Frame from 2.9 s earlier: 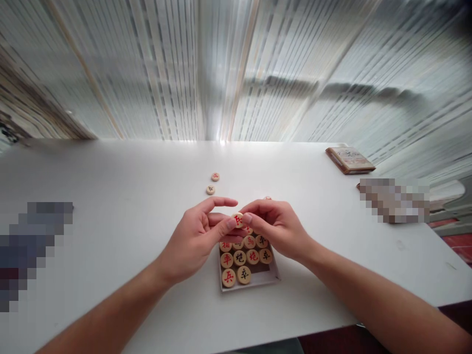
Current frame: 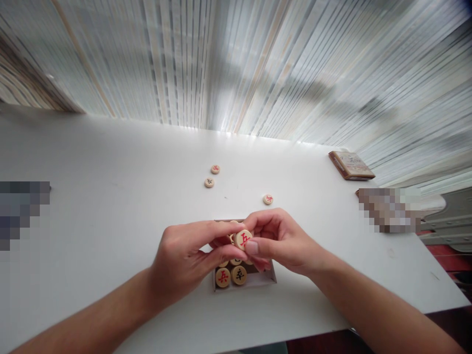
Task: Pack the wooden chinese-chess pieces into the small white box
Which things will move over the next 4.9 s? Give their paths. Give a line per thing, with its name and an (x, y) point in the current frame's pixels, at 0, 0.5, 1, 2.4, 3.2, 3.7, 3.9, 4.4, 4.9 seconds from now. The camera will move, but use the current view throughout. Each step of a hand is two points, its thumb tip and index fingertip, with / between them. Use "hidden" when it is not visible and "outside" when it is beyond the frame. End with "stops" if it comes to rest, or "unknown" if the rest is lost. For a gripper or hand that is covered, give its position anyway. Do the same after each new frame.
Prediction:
round wooden chess piece with red 兵 character: (244, 240) (246, 245) (248, 248) (240, 226) (240, 222) (242, 223) (241, 224) (242, 225) (242, 228)
left hand: (249, 253)/(254, 232) (254, 262)/(265, 246) (245, 258)/(252, 243) (237, 234)/(243, 220) (247, 233)/(250, 212) (244, 236)/(249, 216) (242, 229)/(249, 222) (240, 236)/(246, 215) (240, 237)/(250, 220)
right hand: (242, 260)/(242, 246) (237, 256)/(249, 256) (240, 266)/(248, 252) (239, 227)/(237, 222) (246, 224)/(244, 220) (237, 253)/(244, 222) (240, 249)/(247, 227) (242, 228)/(250, 236) (237, 238)/(245, 236)

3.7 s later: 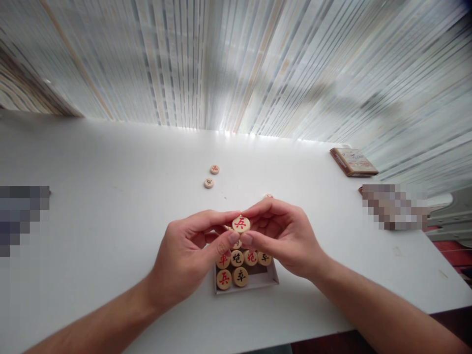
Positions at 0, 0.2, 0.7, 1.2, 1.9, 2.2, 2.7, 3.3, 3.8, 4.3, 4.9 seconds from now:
round wooden chess piece with red 兵 character: (241, 224) (240, 225) (242, 226) (242, 229) (250, 237) (246, 236) (244, 234) (238, 223) (238, 222) (246, 223) (267, 276)
left hand: (244, 237)/(248, 216) (241, 230)/(249, 222) (240, 237)/(245, 215) (239, 238)/(250, 220) (241, 246)/(262, 231) (246, 246)/(260, 232) (239, 245)/(249, 226) (237, 222)/(237, 205) (241, 231)/(231, 205) (227, 213)/(228, 208) (216, 207)/(222, 205)
right hand: (236, 254)/(243, 222) (239, 251)/(247, 228) (241, 229)/(250, 237) (236, 239)/(244, 237) (237, 261)/(254, 242) (235, 251)/(251, 244) (241, 246)/(245, 241) (246, 228)/(233, 223) (238, 233)/(235, 222) (245, 229)/(247, 226) (269, 281)/(270, 281)

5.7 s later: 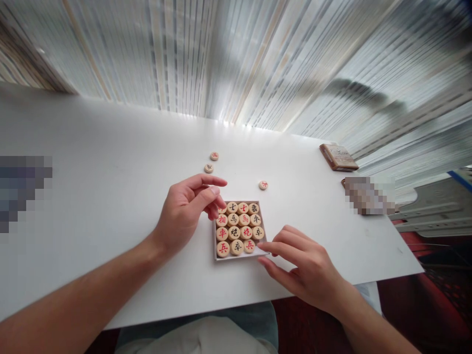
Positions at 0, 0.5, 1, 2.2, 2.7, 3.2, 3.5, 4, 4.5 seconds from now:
round wooden chess piece with red 兵 character: (215, 156) (215, 156) (215, 156) (215, 156) (215, 156) (214, 156) (227, 152) (239, 185) (236, 194)
left hand: (219, 188)/(226, 187) (220, 188)/(227, 187) (221, 189)/(227, 187) (205, 173)/(213, 172) (194, 167)/(196, 168) (198, 170)/(200, 172) (200, 173)/(202, 175) (233, 193)/(229, 188) (235, 194)/(236, 197)
right hand: (263, 257)/(257, 251) (256, 265)/(249, 249) (256, 267)/(248, 250) (264, 247)/(256, 233) (247, 158)/(241, 157) (212, 159)/(209, 153) (222, 156)/(225, 155) (234, 190)/(231, 183) (234, 198)/(229, 195)

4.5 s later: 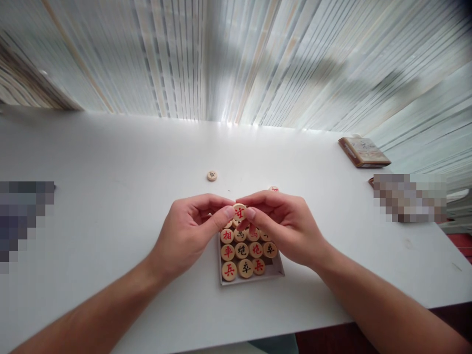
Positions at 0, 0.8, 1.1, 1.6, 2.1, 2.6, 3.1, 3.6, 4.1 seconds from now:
left hand: (238, 209)/(241, 212) (242, 215)/(242, 215) (245, 215)/(245, 209) (245, 217)/(239, 209) (248, 216)/(241, 205) (251, 217)/(245, 211) (251, 220)/(242, 215) (244, 212)/(241, 209) (246, 218)/(244, 200)
right hand: (236, 216)/(231, 211) (237, 226)/(239, 214) (241, 215)/(237, 200) (241, 219)/(243, 200) (235, 221)/(237, 213) (235, 217)/(233, 215) (234, 217)/(232, 219) (234, 218)/(233, 215) (239, 216)/(233, 206)

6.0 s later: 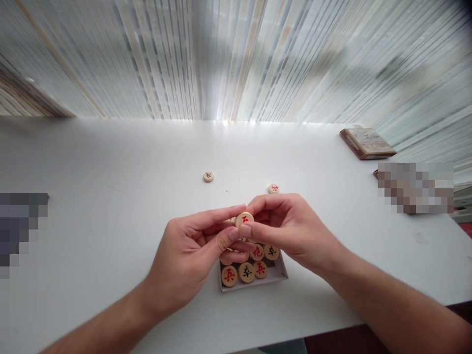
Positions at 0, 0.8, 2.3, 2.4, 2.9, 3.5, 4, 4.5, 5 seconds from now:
round wooden chess piece with red 兵 character: (245, 222) hidden (245, 230) (246, 232) (244, 231) (241, 222) (240, 219) stops
left hand: (255, 232)/(251, 209) (249, 236)/(254, 217) (245, 239)/(254, 219) (246, 244)/(256, 222) (241, 240)/(251, 221) (241, 236)/(244, 209) (238, 232)/(241, 209) (246, 235)/(239, 211) (244, 222)/(243, 219)
right hand: (233, 245)/(242, 227) (234, 245)/(245, 235) (242, 259)/(245, 233) (240, 267)/(245, 234) (245, 262)/(240, 236) (237, 243)/(234, 221) (237, 232)/(239, 211) (237, 232)/(235, 215) (237, 233)/(241, 216)

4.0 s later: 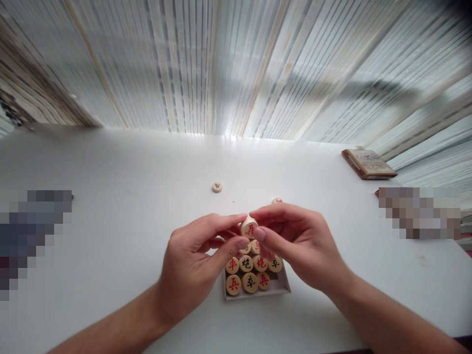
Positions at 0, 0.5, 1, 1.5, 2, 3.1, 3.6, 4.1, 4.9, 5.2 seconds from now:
round wooden chess piece with red 兵 character: (249, 228) (246, 225) (247, 226) (250, 229) (249, 228) (252, 233) (253, 236) stops
left hand: (246, 241)/(251, 219) (254, 243)/(248, 221) (254, 231)/(251, 229) (251, 240)/(250, 220) (250, 238)/(253, 218) (248, 243)/(253, 227) (248, 245)/(257, 231) (248, 247)/(258, 233) (247, 247)/(257, 235) (251, 251)/(260, 233)
right hand: (247, 240)/(249, 221) (247, 240)/(244, 224) (248, 240)/(250, 225) (248, 228)/(254, 237) (249, 233)/(239, 224) (245, 244)/(240, 234) (246, 240)/(245, 236) (245, 247)/(247, 237) (246, 262)/(250, 240) (247, 249)/(246, 239)

